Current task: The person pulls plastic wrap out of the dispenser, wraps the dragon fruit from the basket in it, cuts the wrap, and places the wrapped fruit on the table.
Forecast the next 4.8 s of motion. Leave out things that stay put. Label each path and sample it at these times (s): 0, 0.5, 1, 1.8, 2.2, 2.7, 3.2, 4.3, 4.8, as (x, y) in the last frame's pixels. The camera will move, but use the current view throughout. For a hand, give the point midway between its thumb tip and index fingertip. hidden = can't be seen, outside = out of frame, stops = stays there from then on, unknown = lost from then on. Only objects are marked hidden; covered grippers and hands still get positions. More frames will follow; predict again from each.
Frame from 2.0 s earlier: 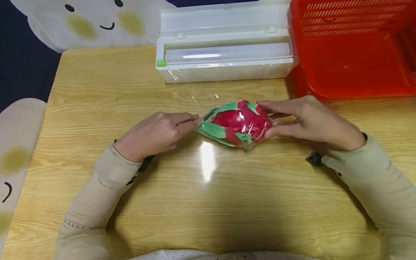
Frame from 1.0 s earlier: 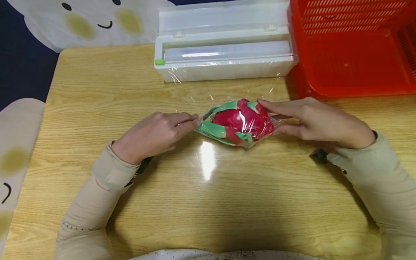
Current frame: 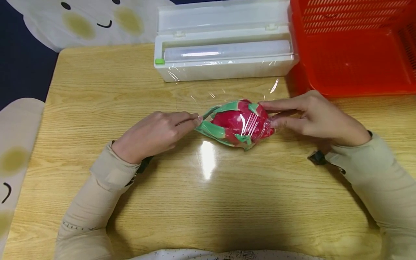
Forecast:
right hand: (270, 118) (269, 114) (272, 121) (265, 127) (260, 120) (258, 120) (262, 121) (264, 119) (265, 119)

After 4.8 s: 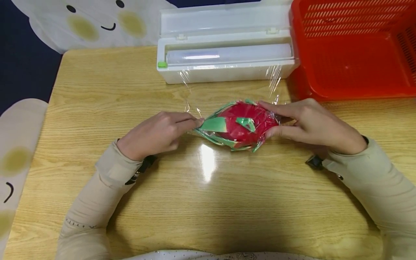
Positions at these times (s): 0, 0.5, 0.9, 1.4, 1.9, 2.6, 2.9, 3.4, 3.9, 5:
red dragon fruit with green leaves: (239, 126) (238, 127) (238, 128) (238, 130) (238, 132) (237, 134) (237, 135) (237, 137) (237, 138) (236, 133)
left hand: (192, 125) (192, 127) (192, 128) (193, 130) (192, 131) (193, 133) (193, 134) (195, 136) (194, 138) (201, 135)
right hand: (267, 121) (266, 121) (265, 122) (265, 124) stops

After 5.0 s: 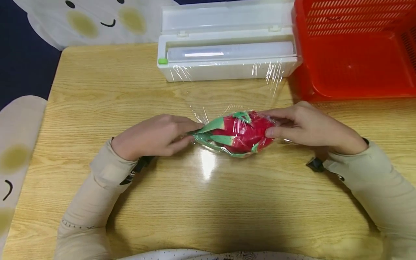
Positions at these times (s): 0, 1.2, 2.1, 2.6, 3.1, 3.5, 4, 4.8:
left hand: (201, 134) (205, 131) (203, 130) (202, 129) (203, 127) (203, 128) (203, 129) (202, 124)
right hand: (265, 126) (273, 115) (279, 130) (284, 125) (283, 122) (282, 125) (274, 130) (263, 126)

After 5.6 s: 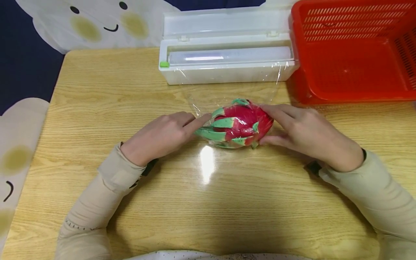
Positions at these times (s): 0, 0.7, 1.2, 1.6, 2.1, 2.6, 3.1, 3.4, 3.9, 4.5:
red dragon fruit with green leaves: (236, 124) (236, 125) (236, 125) (235, 126) (235, 127) (234, 128) (234, 130) (234, 132) (234, 135) (233, 138)
left hand: (201, 121) (202, 121) (200, 123) (200, 124) (202, 126) (204, 129) (204, 130) (205, 133) (206, 134) (206, 138)
right hand: (261, 124) (263, 124) (263, 124) (262, 124) (262, 126) (263, 127) (262, 129) (262, 129) (262, 131) (262, 133)

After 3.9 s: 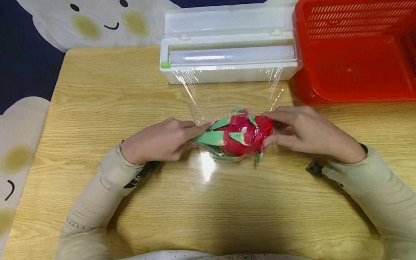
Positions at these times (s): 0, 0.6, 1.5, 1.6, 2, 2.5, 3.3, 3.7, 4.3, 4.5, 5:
right hand: (263, 131) (264, 134) (264, 136) (264, 137) (263, 133) (263, 130) (256, 141) (250, 145) (253, 140) stops

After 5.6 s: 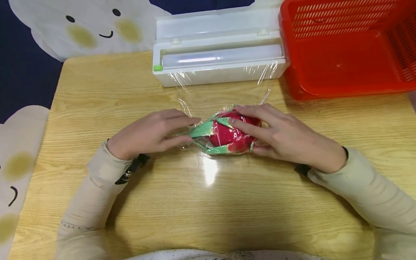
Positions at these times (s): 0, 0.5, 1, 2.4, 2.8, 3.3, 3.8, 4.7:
left hand: (197, 132) (192, 125) (186, 109) (171, 79) (168, 74) (163, 69) stops
right hand: (242, 137) (241, 140) (240, 141) (235, 143) (235, 143) (237, 143) stops

